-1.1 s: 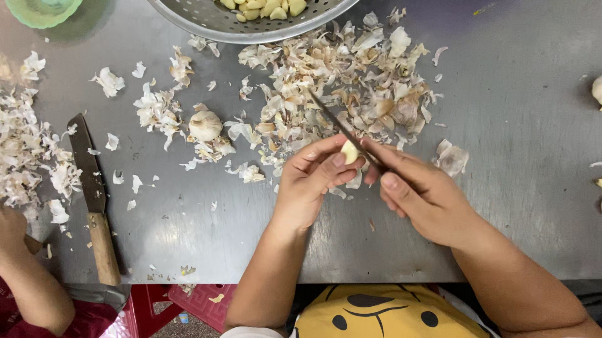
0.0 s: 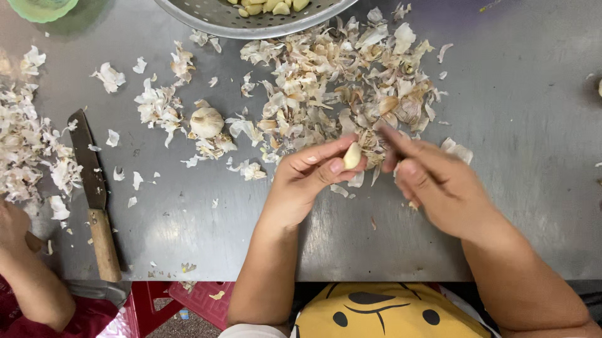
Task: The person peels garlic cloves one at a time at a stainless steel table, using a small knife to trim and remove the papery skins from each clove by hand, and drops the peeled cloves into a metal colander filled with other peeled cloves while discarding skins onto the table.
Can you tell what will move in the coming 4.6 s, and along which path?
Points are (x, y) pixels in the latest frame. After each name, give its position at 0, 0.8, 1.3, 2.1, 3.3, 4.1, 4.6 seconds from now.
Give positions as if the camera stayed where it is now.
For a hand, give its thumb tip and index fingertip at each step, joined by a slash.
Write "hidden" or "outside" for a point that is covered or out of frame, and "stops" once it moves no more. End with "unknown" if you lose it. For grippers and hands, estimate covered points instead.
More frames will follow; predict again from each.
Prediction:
dark-bladed knife with brown handle: (400, 152) (365, 177) (514, 101) outside (359, 175) (358, 174) (428, 81)
peeled garlic clove: (352, 156) (356, 156) (316, 118) hidden hidden hidden hidden
white garlic bulb: (600, 87) (600, 87) (600, 87) (596, 90) (344, 147) (340, 164) (355, 161)
left hand: (338, 164)/(349, 141) (340, 167)/(352, 149) (320, 133)/(314, 105) (351, 149)/(367, 127) (312, 136)/(335, 113) (319, 156)/(347, 146) (336, 142)/(375, 136)
right hand: (402, 168)/(386, 129) (384, 196)/(370, 145) (542, 75)/(493, 67) (551, 79)/(590, 54) (370, 193)/(365, 132) (374, 194)/(358, 160) (438, 116)/(433, 86)

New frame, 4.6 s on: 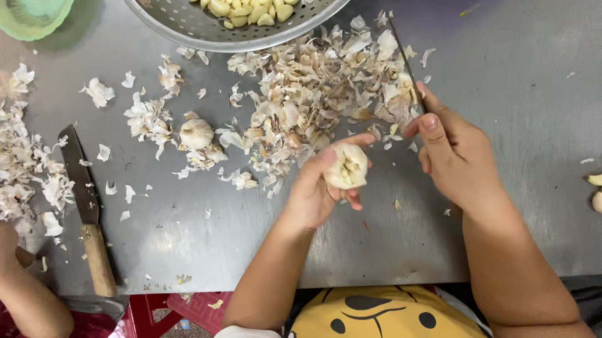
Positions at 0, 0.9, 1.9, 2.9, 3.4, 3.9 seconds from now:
dark-bladed knife with brown handle: (414, 84) (341, 195) (389, 161) (403, 138) (355, 169) (364, 163)
white garlic bulb: (345, 166) (337, 164) (359, 155) (370, 163) (343, 155) (362, 169)
left hand: (325, 148)/(365, 140) (314, 146)/(340, 140) (355, 158)/(353, 144) (354, 183)/(359, 148) (346, 169)/(338, 145) (363, 185)/(353, 166)
right hand: (425, 118)/(419, 89) (360, 212)/(357, 145) (395, 168)/(371, 140) (390, 165)/(374, 160) (369, 193)/(367, 139) (378, 193)/(375, 161)

